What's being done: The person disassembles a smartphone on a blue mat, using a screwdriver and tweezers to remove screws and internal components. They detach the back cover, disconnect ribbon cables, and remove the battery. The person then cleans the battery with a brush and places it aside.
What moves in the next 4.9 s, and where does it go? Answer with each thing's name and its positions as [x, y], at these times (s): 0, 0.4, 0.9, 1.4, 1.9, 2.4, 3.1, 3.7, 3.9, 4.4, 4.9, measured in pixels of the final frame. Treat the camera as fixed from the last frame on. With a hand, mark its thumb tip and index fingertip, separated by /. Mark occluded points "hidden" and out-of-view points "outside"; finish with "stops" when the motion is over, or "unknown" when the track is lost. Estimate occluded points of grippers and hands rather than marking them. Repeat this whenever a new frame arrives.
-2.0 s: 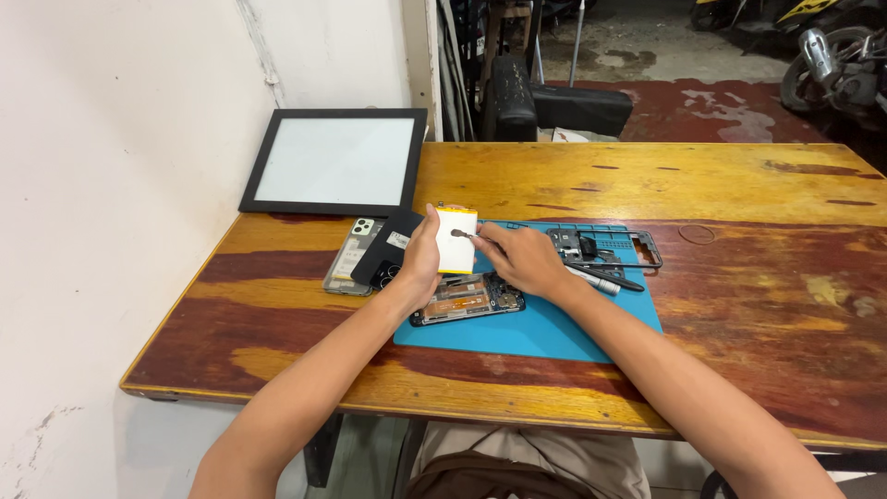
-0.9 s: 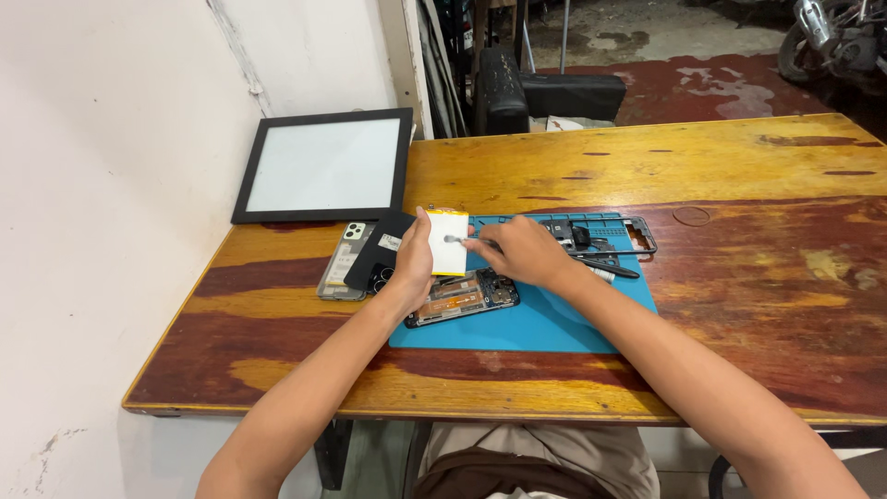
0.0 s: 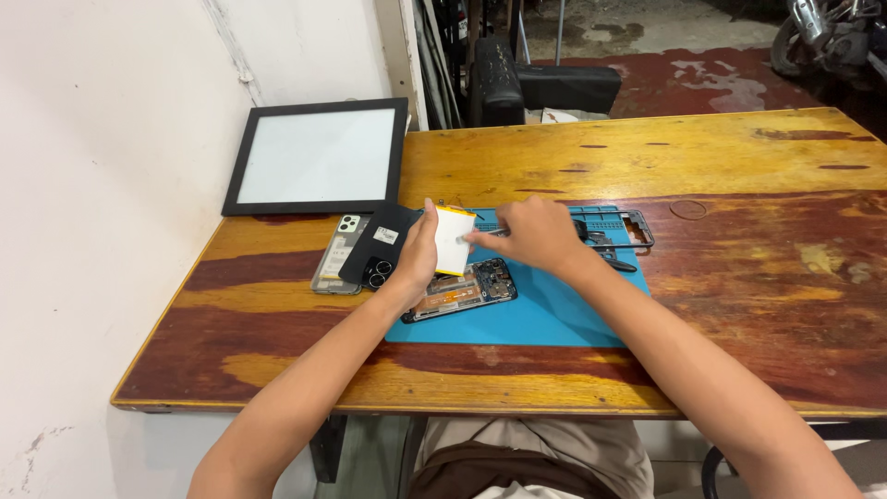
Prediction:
metal pry spudger: [499, 231] [500, 233] [496, 227] [494, 220] [501, 224] [502, 228] [506, 224] [512, 221] stops
right hand: [466, 243]/[510, 236] [470, 248]/[506, 239] [479, 239]/[512, 230] [487, 229]/[501, 223] [491, 232]/[504, 230] [492, 238]/[507, 236] [502, 234]/[511, 235] [501, 232]/[516, 230] stops

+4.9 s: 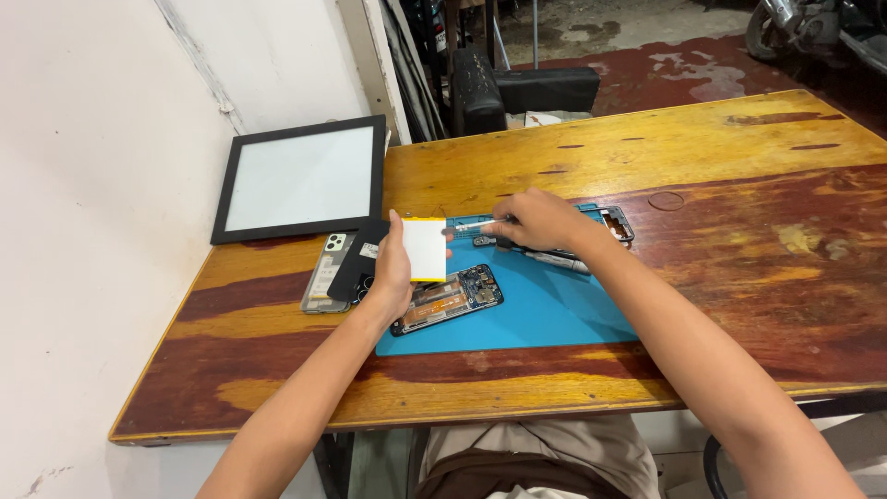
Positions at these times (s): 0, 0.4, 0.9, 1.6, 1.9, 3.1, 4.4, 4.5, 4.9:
white phone battery with yellow edges: [423, 249] [417, 245] [416, 242] [405, 236] [405, 235] [408, 240] [412, 243] [411, 242] [395, 235]
metal pry spudger: [495, 223] [471, 203] [462, 221] [467, 243] [465, 244] [464, 249] [468, 241] [467, 243] [457, 259]
left hand: [393, 211]/[439, 224] [418, 216]/[428, 219] [418, 215]/[427, 218] [412, 213]/[413, 212] [412, 213]/[413, 211] [417, 218]/[413, 215] [421, 221]/[418, 217] [420, 220]/[417, 217] [399, 212]/[399, 210]
right hand: [485, 232]/[496, 227] [471, 214]/[477, 208] [457, 249]/[455, 213] [442, 235]/[429, 213] [443, 237]/[430, 217] [443, 241]/[430, 223] [444, 230]/[429, 217] [441, 231]/[429, 215] [433, 249]/[420, 239]

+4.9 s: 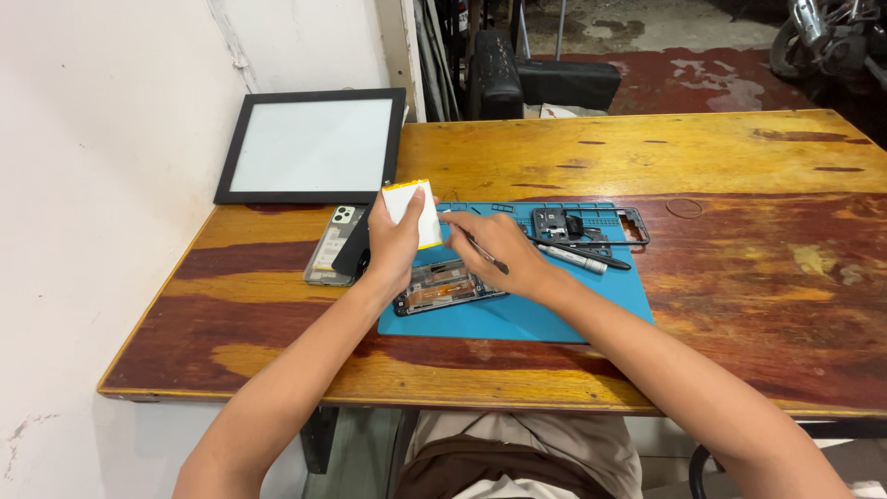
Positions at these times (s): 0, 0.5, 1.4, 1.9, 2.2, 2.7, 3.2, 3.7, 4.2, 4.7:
white phone battery with yellow edges: [412, 215] [399, 208] [429, 222] [424, 219] [424, 219] [431, 223] [442, 233] [447, 229] [459, 248] [462, 251]
metal pry spudger: [475, 245] [470, 253] [489, 232] [575, 238] [573, 245] [545, 192] [524, 188] [500, 208] [502, 214] [494, 219]
black cleaning brush: [572, 249] [572, 249] [572, 249] [572, 249] [565, 249] [550, 224] [532, 197] [514, 219] stops
left hand: [419, 191]/[419, 189] [404, 183]/[402, 183] [440, 198]/[437, 197] [417, 187]/[434, 194] [404, 185]/[438, 195] [419, 188]/[443, 196] [449, 206]/[456, 214] [411, 188]/[468, 200] [419, 200]/[477, 222] [429, 204]/[484, 232]
right hand: [453, 232]/[439, 222] [449, 242]/[433, 225] [465, 217]/[455, 191] [539, 254]/[552, 241] [533, 253]/[539, 243] [522, 204]/[530, 200] [494, 198]/[495, 191] [466, 241]/[493, 231] [461, 232]/[495, 229] [461, 245]/[487, 231]

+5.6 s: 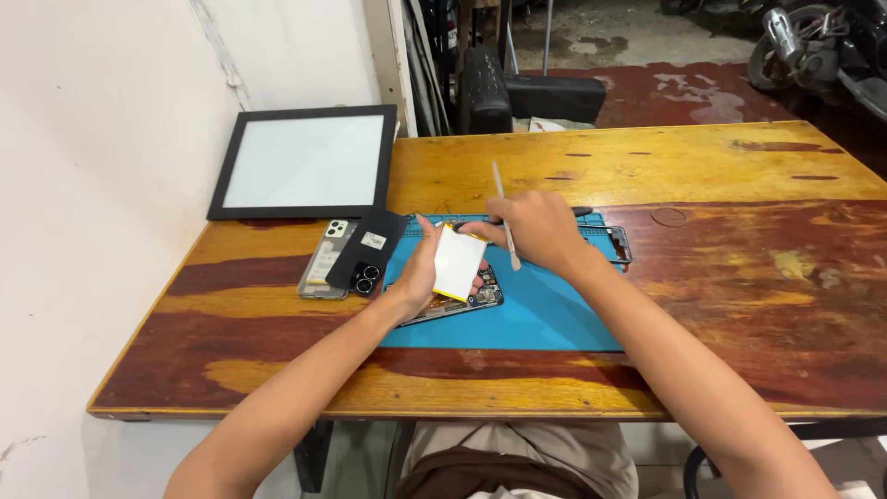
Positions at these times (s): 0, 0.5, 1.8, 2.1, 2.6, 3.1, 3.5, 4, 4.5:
metal pry spudger: [506, 216] [546, 209] [500, 193] [499, 197] [491, 200] [487, 204] [493, 199] [502, 192] [509, 189]
black cleaning brush: [524, 219] [559, 213] [573, 248] stops
right hand: [464, 235]/[499, 226] [513, 202]/[539, 212] [474, 212]/[477, 205] [475, 220]/[473, 212] [472, 225]/[473, 220] [467, 233]/[474, 215] [470, 228]/[487, 211] [474, 221]/[491, 206] [479, 212]/[499, 202]

